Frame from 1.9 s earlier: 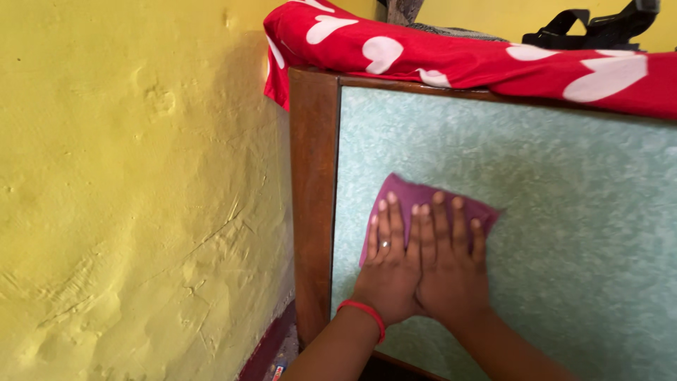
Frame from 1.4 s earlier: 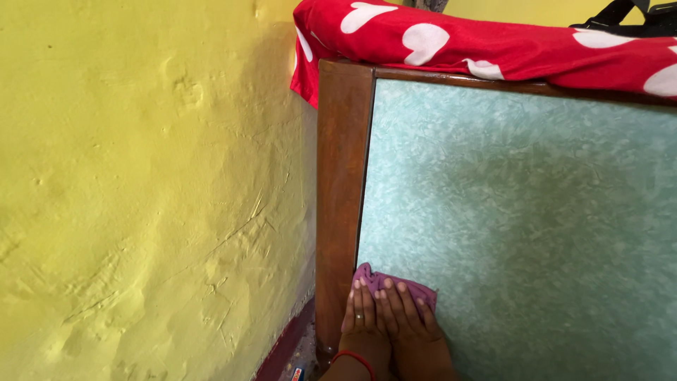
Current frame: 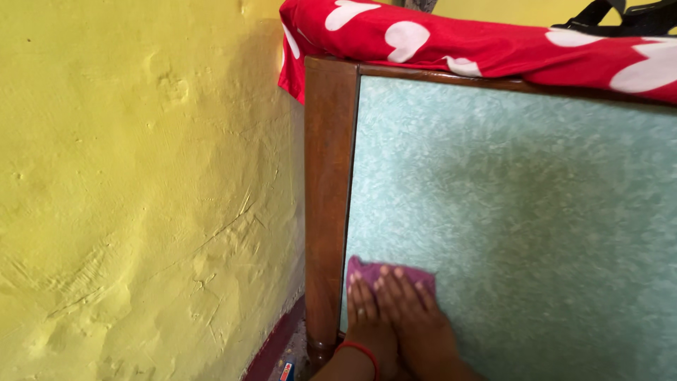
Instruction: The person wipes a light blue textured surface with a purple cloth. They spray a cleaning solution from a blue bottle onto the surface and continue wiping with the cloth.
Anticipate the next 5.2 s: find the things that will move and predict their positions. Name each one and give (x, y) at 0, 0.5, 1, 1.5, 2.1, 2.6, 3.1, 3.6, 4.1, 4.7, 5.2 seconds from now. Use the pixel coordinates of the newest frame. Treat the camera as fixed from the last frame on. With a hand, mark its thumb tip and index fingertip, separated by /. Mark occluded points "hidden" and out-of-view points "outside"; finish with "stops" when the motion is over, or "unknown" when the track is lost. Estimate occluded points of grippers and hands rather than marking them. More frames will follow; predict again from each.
purple cloth: (389, 286) (380, 293) (420, 152) (401, 223) (383, 312) (387, 299) (516, 187) (442, 269) (410, 328) (507, 216) (507, 238)
left hand: (403, 358)/(378, 290) outside/(382, 309) (442, 261)/(386, 135) (410, 318)/(375, 215) outside/(368, 325) outside/(385, 307) (550, 275)/(492, 166) (473, 345)/(424, 263) outside/(408, 337) (528, 287)/(492, 194) (514, 321)/(474, 224)
right hand: (390, 321)/(382, 282) (391, 334)/(371, 291) (411, 171)/(408, 112) (388, 244)/(387, 202) (376, 356)/(363, 310) (392, 325)/(367, 292) (500, 192)/(511, 141) (437, 286)/(432, 249) (420, 365)/(400, 328) (501, 235)/(510, 179) (483, 255)/(490, 211)

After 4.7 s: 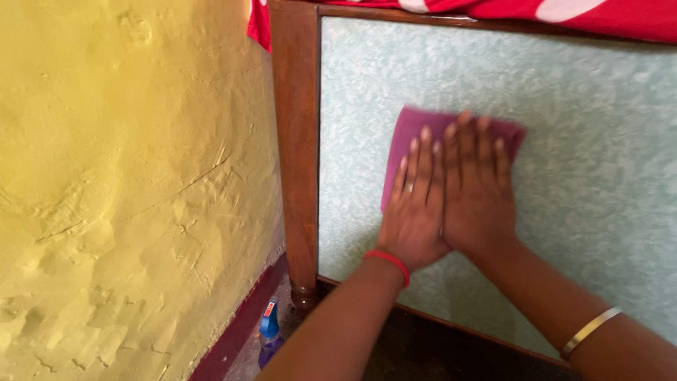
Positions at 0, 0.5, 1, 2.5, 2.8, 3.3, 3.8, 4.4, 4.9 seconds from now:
purple cloth: (450, 164) (454, 187) (400, 264) (414, 196) (375, 248) (367, 258) (413, 135) (524, 141) (391, 117)
left hand: (468, 228)/(434, 143) (457, 261)/(423, 175) (413, 327)/(379, 264) (435, 264)/(386, 183) (396, 310)/(351, 242) (397, 326)/(346, 259) (424, 234)/(385, 124) (478, 198)/(507, 108) (373, 204)/(366, 96)
right hand: (445, 183)/(452, 130) (435, 206)/(441, 164) (388, 285)/(378, 255) (397, 204)/(394, 168) (359, 265)/(346, 233) (349, 279)/(330, 250) (396, 154)/(394, 101) (491, 152)/(531, 93) (377, 139)/(378, 81)

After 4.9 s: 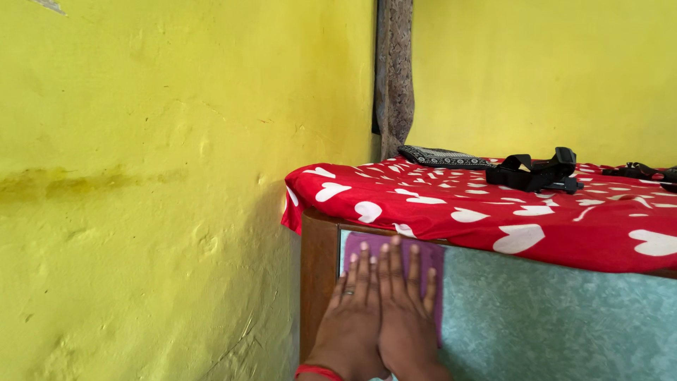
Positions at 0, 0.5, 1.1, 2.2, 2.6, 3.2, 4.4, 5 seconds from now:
purple cloth: (394, 280) (423, 274) (514, 296) (469, 295) (511, 297) (386, 260) (514, 303) (476, 282)
left hand: (385, 367)/(371, 262) (428, 336)/(409, 258) (487, 326)/(500, 275) (458, 320)/(463, 278) (494, 325)/(500, 275) (378, 314)/(366, 243) (503, 352)/(513, 280) (446, 340)/(458, 271)
right hand: (383, 299)/(380, 252) (415, 298)/(422, 251) (486, 311)/(516, 273) (450, 314)/(477, 272) (476, 309)/(506, 270) (375, 290)/(376, 241) (497, 323)/(517, 275) (456, 312)/(472, 267)

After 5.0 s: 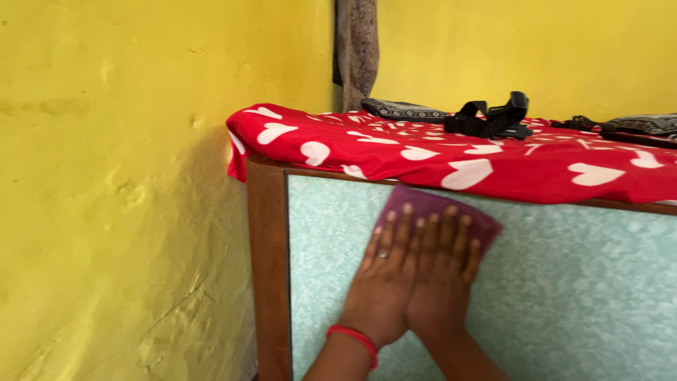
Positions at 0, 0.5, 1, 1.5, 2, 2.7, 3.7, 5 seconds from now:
purple cloth: (434, 233) (333, 247) (454, 269) (473, 265) (335, 257) (502, 295) (336, 256) (341, 284)
left hand: (403, 291)/(416, 222) (329, 310)/(315, 234) (442, 319)/(445, 250) (447, 306)/(461, 249) (313, 317)/(314, 250) (499, 317)/(493, 277) (351, 311)/(324, 249) (356, 369)/(340, 284)
right hand: (414, 264)/(431, 218) (322, 280)/(324, 233) (443, 300)/(457, 249) (440, 285)/(471, 246) (324, 292)/(323, 245) (498, 322)/(503, 278) (339, 287)/(331, 244) (341, 314)/(338, 271)

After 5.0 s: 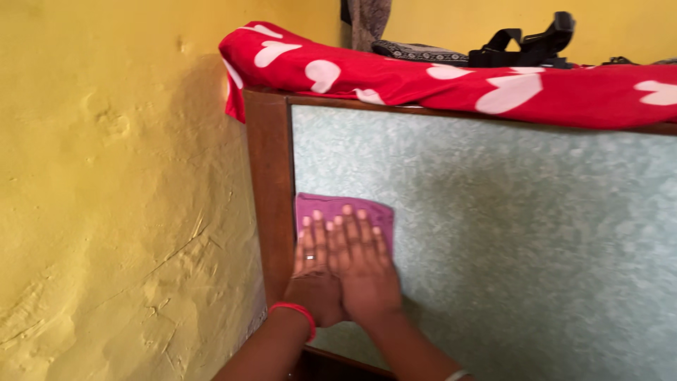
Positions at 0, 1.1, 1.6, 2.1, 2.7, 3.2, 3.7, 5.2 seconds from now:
purple cloth: (345, 231) (439, 269) (333, 263) (420, 265) (411, 281) (330, 277) (422, 306) (396, 319)
left hand: (360, 311)/(344, 232) (449, 346)/(425, 264) (345, 318)/(322, 255) (446, 331)/(412, 260) (419, 339)/(402, 275) (329, 328)/(316, 272) outside/(422, 314) outside/(400, 322)
right hand: (345, 259)/(342, 218) (431, 303)/(434, 261) (324, 286)/(323, 248) (425, 297)/(415, 256) (407, 311)/(406, 271) (321, 309)/(320, 267) (434, 360)/(417, 304) (406, 358)/(386, 319)

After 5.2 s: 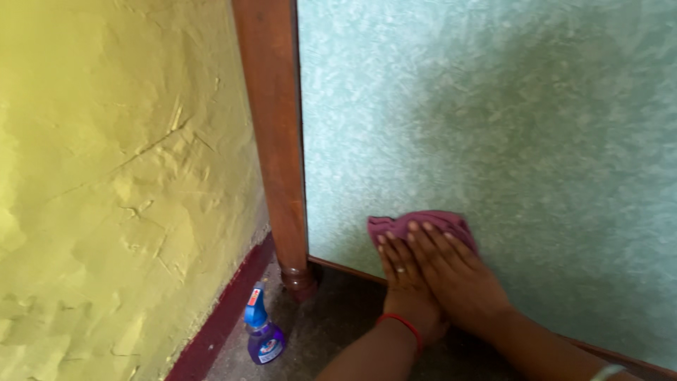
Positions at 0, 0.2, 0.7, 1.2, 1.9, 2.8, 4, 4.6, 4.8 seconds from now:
purple cloth: (423, 236) (473, 251) (399, 245) (355, 233) (482, 272) (346, 231) (374, 177) (435, 167) (572, 167)
left hand: (453, 304)/(426, 239) (472, 332)/(463, 265) (386, 298)/(383, 265) (359, 286)/(349, 255) (480, 341)/(474, 298) (343, 287)/(334, 268) (360, 230)/(357, 175) (416, 234)/(420, 165) (520, 246)/(548, 164)
right hand: (431, 275)/(414, 234) (476, 294)/(464, 254) (401, 281)/(387, 246) (363, 265)/(343, 233) (491, 311)/(469, 275) (345, 266)/(323, 232) (371, 209)/(360, 164) (434, 204)/(433, 155) (547, 225)/(582, 159)

